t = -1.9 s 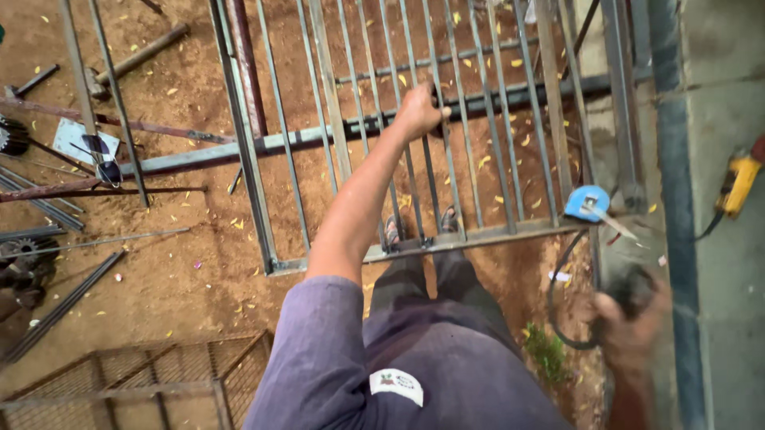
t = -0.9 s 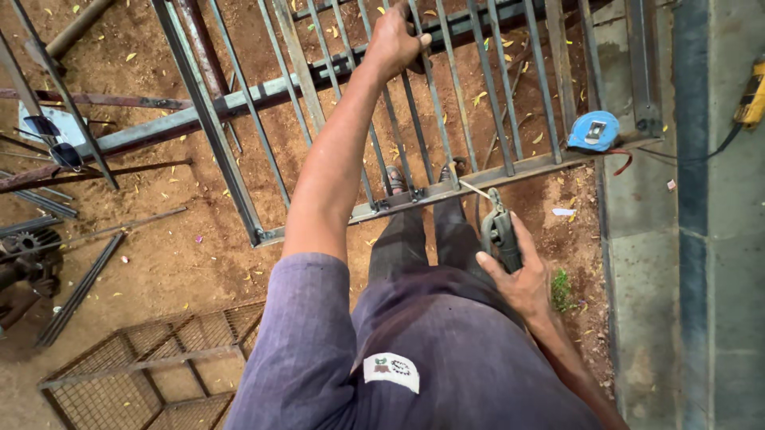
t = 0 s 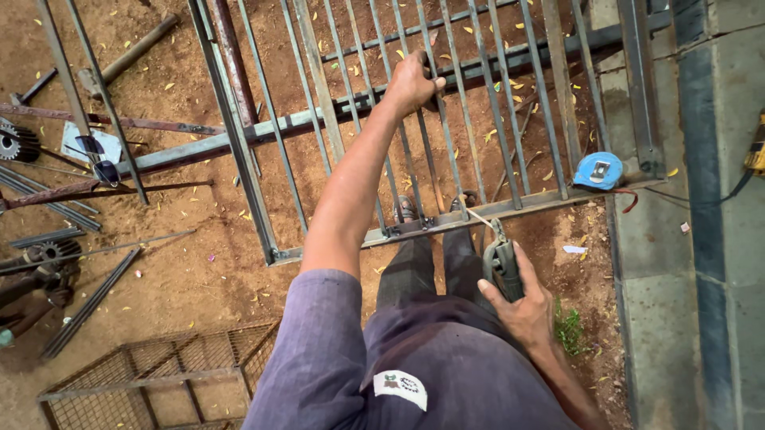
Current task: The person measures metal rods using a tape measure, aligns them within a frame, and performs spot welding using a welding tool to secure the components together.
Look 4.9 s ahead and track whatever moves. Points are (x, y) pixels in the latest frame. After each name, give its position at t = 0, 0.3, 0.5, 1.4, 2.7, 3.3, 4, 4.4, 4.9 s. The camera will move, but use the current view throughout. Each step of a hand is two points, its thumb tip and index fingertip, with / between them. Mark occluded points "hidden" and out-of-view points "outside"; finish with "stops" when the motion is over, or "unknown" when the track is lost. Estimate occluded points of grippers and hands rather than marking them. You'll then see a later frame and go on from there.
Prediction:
blue tape measure: (598, 171) (598, 171) (598, 171) (598, 171) (598, 171) (598, 171) (598, 171) (598, 171) (598, 199)
black welding electrode holder: (502, 265) (501, 262) (500, 262) (501, 261) (738, 197) (669, 165) (653, 163) (654, 166) (649, 174)
left hand: (444, 82)/(429, 65) (439, 79)/(431, 70) (437, 79)/(432, 69) (441, 79)/(433, 64) (420, 78)/(416, 60) (405, 87)/(400, 92) (412, 90)/(406, 77) (424, 88)/(412, 99) (431, 53)/(412, 66)
right hand: (483, 285)/(517, 242) (481, 282)/(515, 239) (479, 283)/(514, 238) (480, 281)/(514, 235) (686, 208)/(757, 187) (633, 189)/(679, 160) (611, 180)/(649, 157) (612, 180)/(652, 161) (555, 203)/(602, 173)

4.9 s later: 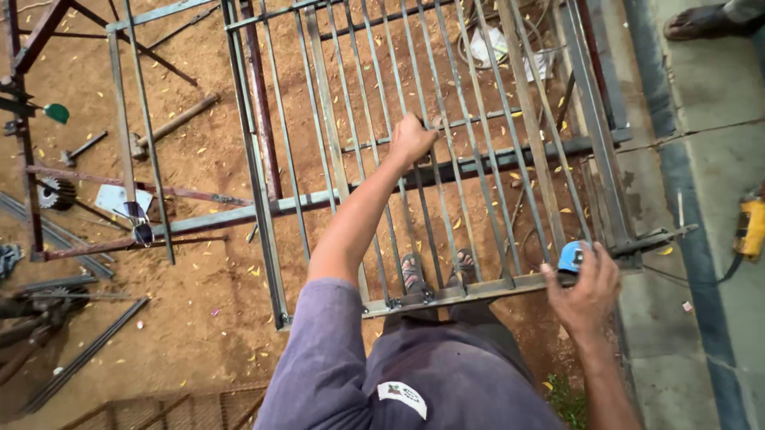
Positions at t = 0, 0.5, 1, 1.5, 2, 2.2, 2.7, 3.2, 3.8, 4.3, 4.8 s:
blue tape measure: (574, 258) (556, 261) (570, 256) outside outside outside outside (468, 6) (464, 2) (472, 9) (489, 0)
left hand: (438, 129)/(421, 138) (429, 101)/(410, 102) (427, 102)/(413, 104) (431, 107)/(417, 110) stops
right hand: (545, 268)/(587, 243) (559, 264)/(590, 238) (566, 278)/(595, 260) (604, 65)/(552, 75) (559, 28)/(535, 80) (509, 88)/(482, 104) (489, 30)/(488, 19) (478, 42)/(475, 29) (477, 36)/(468, 24) (481, 40)/(478, 28) (485, 29)/(487, 6)

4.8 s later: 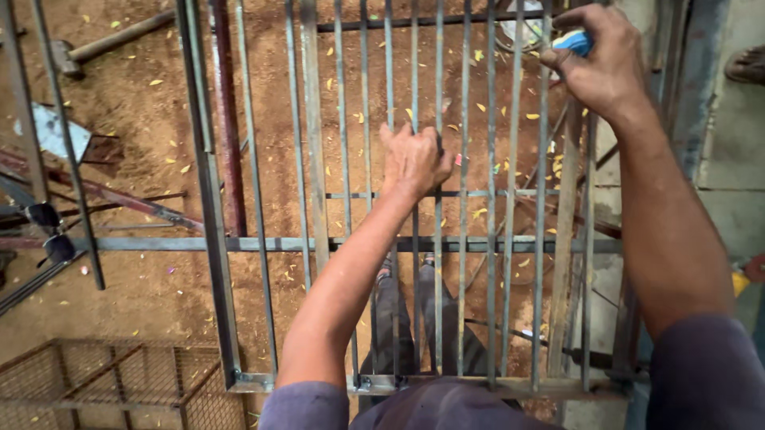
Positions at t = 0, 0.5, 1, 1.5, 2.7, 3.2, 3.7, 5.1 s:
blue tape measure: (573, 45) (540, 147) (525, 127) stops
black welding electrode holder: (594, 360) (594, 360) (594, 360) (594, 360) outside outside outside outside
left hand: (450, 150)/(431, 147) (446, 152)/(431, 153) (445, 145)/(429, 148) (418, 144)/(401, 140) (438, 148)/(422, 149) (439, 143)/(425, 149) (442, 143)/(424, 143) (435, 145)/(424, 147)
right hand: (547, 61)/(561, 28) (528, 143)/(531, 134) (549, 161)/(565, 146) (559, 380)/(567, 389) (664, 132)/(735, 43) (477, 34)/outside (485, 40)/outside outside

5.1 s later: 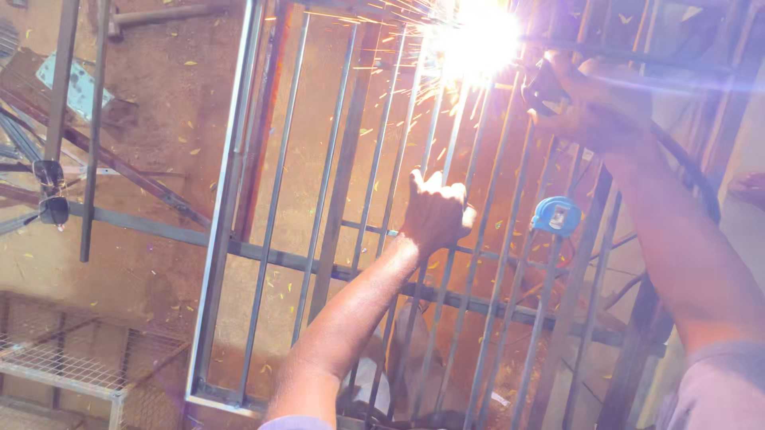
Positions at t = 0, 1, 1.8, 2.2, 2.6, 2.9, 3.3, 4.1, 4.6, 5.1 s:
blue tape measure: (556, 216) (556, 216) (556, 216) (556, 216) (556, 216) (556, 216) (556, 216) (556, 216) (554, 208) (559, 272)
black welding electrode holder: (550, 81) (570, 79) (744, 187) (715, 300) (684, 333) (677, 340) (679, 331) (659, 319) stops
left hand: (466, 207)/(455, 205) (469, 205)/(451, 205) (463, 198)/(448, 192) (461, 198)/(445, 190) (464, 197)/(451, 188) (463, 198)/(449, 192) (467, 190)/(451, 181) (484, 263)/(478, 237) (499, 253)/(477, 245) (496, 259)/(484, 246)
right hand: (569, 68)/(569, 64) (553, 113)/(587, 52) (684, 206)/outside (663, 286)/(720, 292) (642, 314)/(694, 325) (643, 319)/(694, 323) (639, 307)/(679, 317) (636, 339)/(675, 350) (522, 234)/(554, 205) (544, 273)/(583, 251)

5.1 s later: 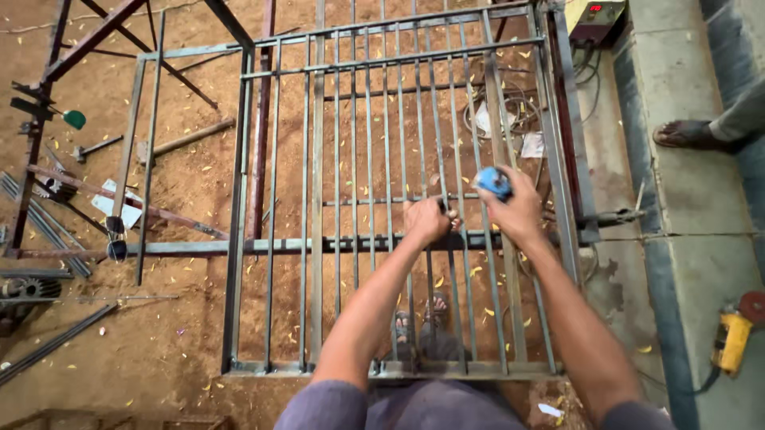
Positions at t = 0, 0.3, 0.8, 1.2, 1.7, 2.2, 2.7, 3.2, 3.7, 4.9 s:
blue tape measure: (493, 184) (579, 291) outside outside (480, 403) hidden hidden hidden hidden outside
left hand: (459, 213)/(449, 210) (462, 205)/(453, 202) (469, 216)/(459, 209) (469, 223)/(461, 204) (463, 242)/(454, 225) (464, 240)/(454, 227) (464, 237)/(453, 228) (464, 237)/(453, 226) (463, 236)/(452, 226) (452, 235)/(441, 220)
right hand: (482, 189)/(501, 163) (581, 303)/(583, 281) outside outside/(521, 421) (461, 400)/(474, 397) (459, 387)/(472, 391) (455, 387)/(468, 388) (456, 386)/(466, 382) (451, 385)/(468, 380) outside

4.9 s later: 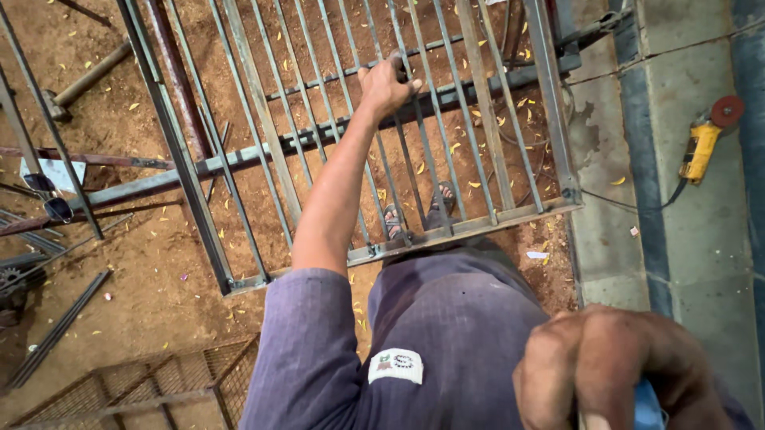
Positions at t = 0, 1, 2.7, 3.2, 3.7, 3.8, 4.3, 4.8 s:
blue tape measure: (639, 407) (547, 195) (460, 216) (457, 216) (458, 218) (458, 217) (463, 220) (528, 241)
right hand: outside (531, 210)/(530, 194) (442, 232)/(451, 216) (442, 229)/(453, 212) (441, 232)/(453, 217) (442, 231)/(455, 217) (445, 229)/(459, 213) (549, 241)/(518, 216)

